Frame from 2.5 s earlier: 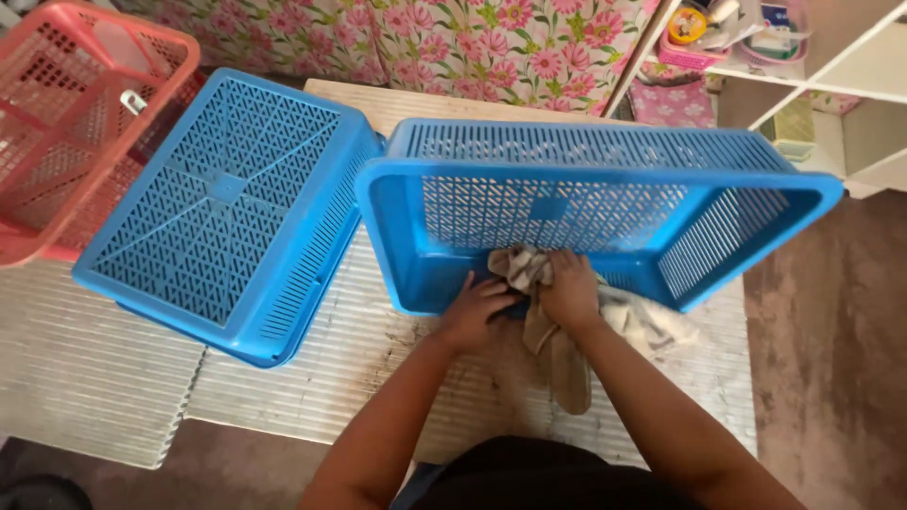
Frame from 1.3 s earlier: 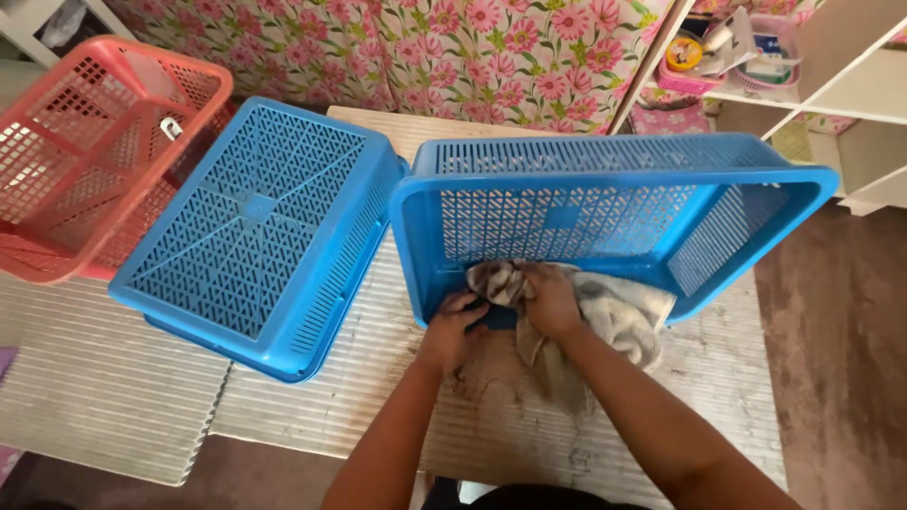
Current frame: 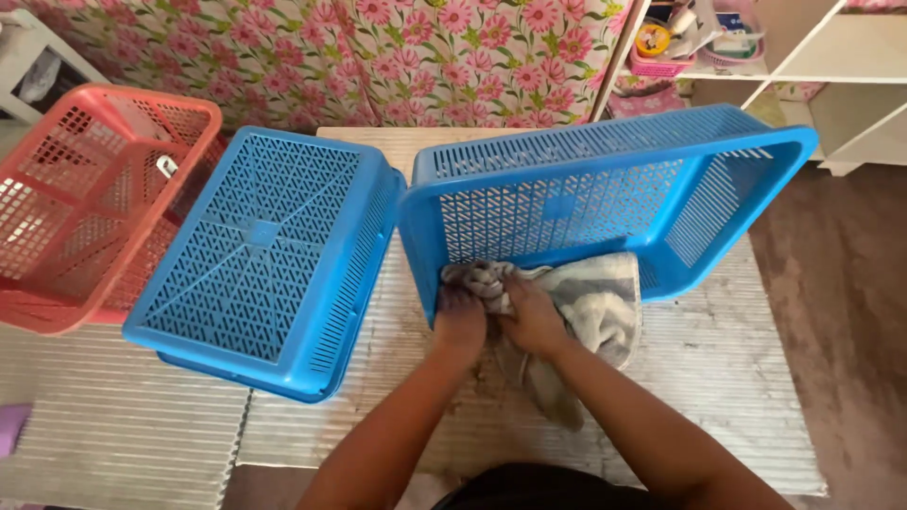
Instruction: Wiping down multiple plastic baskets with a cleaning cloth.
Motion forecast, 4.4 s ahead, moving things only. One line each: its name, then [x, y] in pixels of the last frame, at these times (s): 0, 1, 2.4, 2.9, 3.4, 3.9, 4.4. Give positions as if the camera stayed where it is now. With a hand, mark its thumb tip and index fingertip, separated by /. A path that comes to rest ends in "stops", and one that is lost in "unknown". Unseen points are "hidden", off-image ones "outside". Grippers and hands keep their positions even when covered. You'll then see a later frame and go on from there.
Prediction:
blue perforated plastic basket: [581, 210] [542, 179] [521, 166] [524, 165] [526, 165] [522, 159] [546, 156]
beige and gray striped cloth: [564, 315] [546, 333] [647, 263] [640, 291] [637, 298] [638, 286] [637, 294]
left hand: [483, 308]/[471, 304] [489, 305]/[486, 285] [538, 314]/[555, 285] [536, 320]/[553, 290] [538, 322]/[553, 289] [511, 303]/[517, 284] [503, 317]/[513, 289]
right hand: [502, 318]/[501, 282] [537, 268]/[547, 282] [605, 265]/[621, 236] [577, 279]/[581, 267] [587, 304]/[581, 281] [561, 267]/[566, 247] [547, 276]/[556, 255]

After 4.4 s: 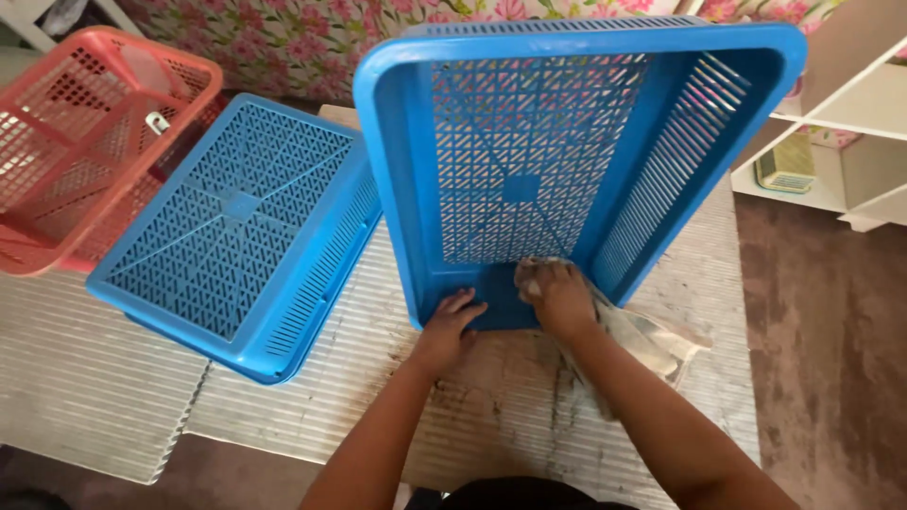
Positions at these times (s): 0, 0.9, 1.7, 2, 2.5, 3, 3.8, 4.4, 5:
blue perforated plastic basket: [536, 177] [538, 187] [537, 180] [538, 181] [534, 182] [523, 179] [536, 181] [529, 179] [518, 172]
beige and gray striped cloth: [609, 329] [602, 335] [578, 325] [575, 331] [569, 338] [560, 332] [541, 326] [540, 330] [599, 335]
left hand: [473, 335]/[486, 308] [471, 331]/[482, 311] [452, 339]/[456, 333] [450, 340]/[454, 337] [451, 343]/[453, 339] [450, 341]/[452, 335] [447, 357]/[450, 351] [448, 348]/[447, 351] [487, 338]/[482, 289]
right hand: [522, 299]/[534, 279] [513, 337]/[508, 306] [478, 292]/[471, 276] [477, 314]/[463, 298] [471, 318]/[456, 304] [469, 323]/[451, 310] [451, 305]/[438, 287] [451, 320]/[437, 303] [549, 299]/[560, 269]

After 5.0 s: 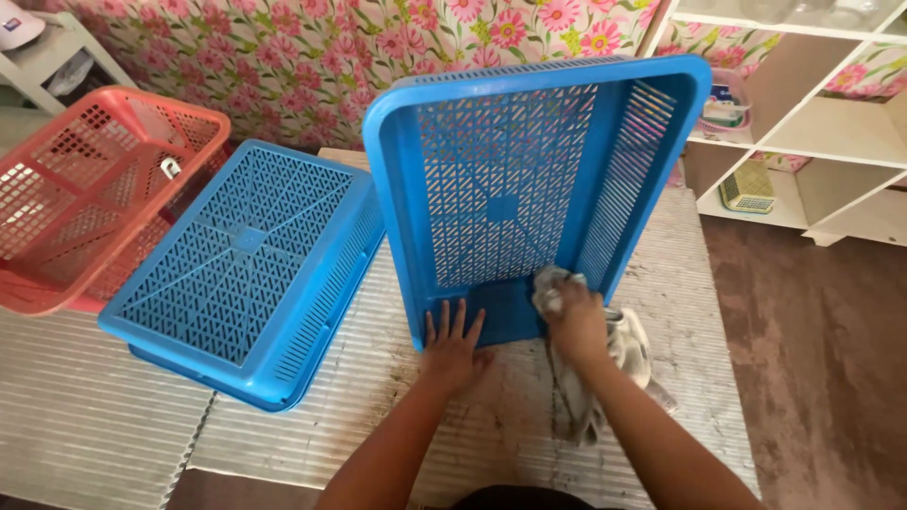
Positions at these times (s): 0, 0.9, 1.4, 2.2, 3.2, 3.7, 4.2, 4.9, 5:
blue perforated plastic basket: [510, 200] [506, 200] [437, 176] [502, 233] [500, 250] [509, 248] [501, 253] [519, 244] [521, 249]
beige and gray striped cloth: [595, 351] [613, 376] [564, 378] [645, 385] [653, 351] [656, 350] [642, 352] [638, 355] [638, 365]
left hand: [488, 359]/[481, 311] [486, 350]/[482, 317] [485, 321]/[479, 304] [533, 351]/[543, 324] [513, 347]/[530, 318] [522, 342]/[540, 318] [514, 346]/[534, 319] [483, 340]/[489, 309] [475, 344]/[483, 309]
right hand: [545, 318]/[554, 288] [548, 355]/[552, 324] [505, 298]/[526, 311] [637, 289]/[648, 273] [581, 339]/[571, 315] [583, 330]/[586, 310] [573, 311]/[576, 288] [548, 310]/[560, 290] [555, 331]/[562, 306]

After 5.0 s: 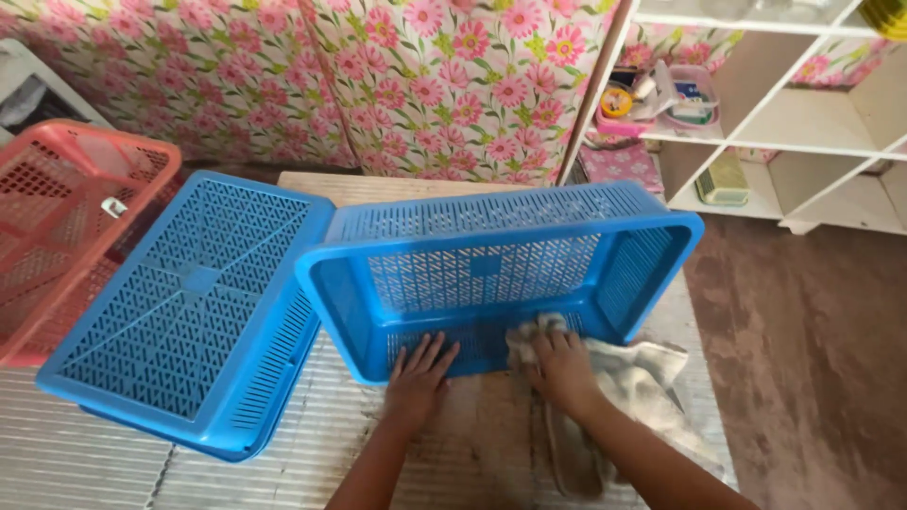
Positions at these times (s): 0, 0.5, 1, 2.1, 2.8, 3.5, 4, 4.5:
blue perforated plastic basket: [489, 276] [492, 276] [498, 272] [506, 272] [511, 275] [510, 266] stops
beige and gray striped cloth: [612, 392] [601, 385] [580, 377] [553, 381] [527, 385] [515, 381] [510, 382] [497, 383]
left hand: [448, 378]/[454, 341] [450, 379]/[456, 345] [448, 389]/[458, 349] [411, 390]/[420, 375] [413, 399]/[416, 397] [403, 422]/[417, 381] [398, 431]/[413, 388] [389, 438]/[407, 400]
right hand: [528, 360]/[533, 334] [514, 350]/[515, 323] [476, 352]/[480, 327] [451, 342]/[460, 323] [428, 348]/[434, 330] [416, 350]/[412, 332] [419, 354]/[416, 335] [403, 368]/[397, 351]

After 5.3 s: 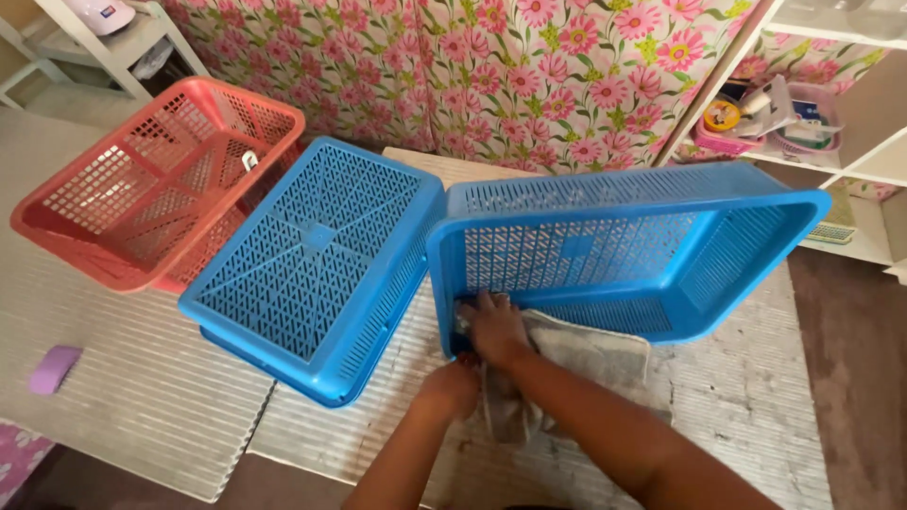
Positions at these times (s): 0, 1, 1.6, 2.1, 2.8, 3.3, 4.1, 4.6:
blue perforated plastic basket: [598, 255] [568, 227] [549, 212] [649, 164] [576, 209] [576, 225] [583, 228] [595, 228]
beige and gray striped cloth: [567, 363] [613, 424] [590, 411] [705, 393] [841, 362] [706, 375] [716, 393] [689, 392]
left hand: [467, 398]/[467, 390] [510, 340]/[500, 316] [526, 358]/[521, 329] [624, 368]/[639, 336] [588, 362]/[615, 340] [568, 365]/[580, 354] [570, 373]/[582, 361] [527, 368]/[543, 353]
right hand: [471, 327]/[465, 314] [582, 344]/[580, 352] [578, 322]/[569, 320] [733, 290]/[736, 266] [845, 291]/[897, 285] [598, 349]/[605, 319] [614, 380]/[608, 352] [602, 354]/[598, 328]

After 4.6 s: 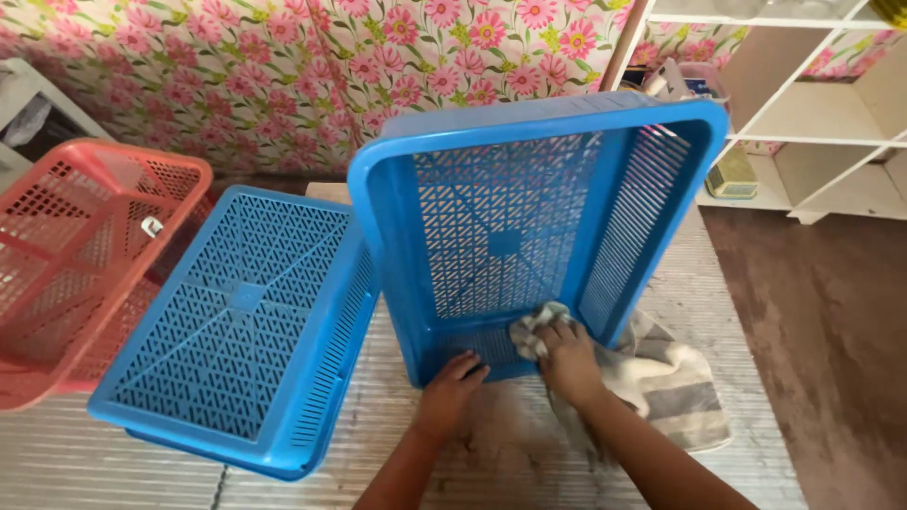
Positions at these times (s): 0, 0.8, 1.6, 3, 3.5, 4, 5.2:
blue perforated plastic basket: [516, 237] [527, 239] [529, 236] [531, 235] [521, 228] [479, 199] [542, 280]
beige and gray striped cloth: [626, 380] [603, 391] [585, 377] [568, 380] [636, 418] [579, 449] [707, 384]
left hand: [476, 388]/[489, 369] [470, 382]/[468, 381] [472, 380]/[474, 372] [481, 388]/[476, 388] [492, 375]/[467, 339] [494, 358]/[466, 334] [537, 404]/[536, 363]
right hand: [543, 358]/[535, 334] [506, 387]/[498, 356] [490, 338]/[482, 321] [479, 355]/[466, 339] [559, 373]/[551, 341] [560, 379]/[553, 375] [681, 298]/[693, 286]

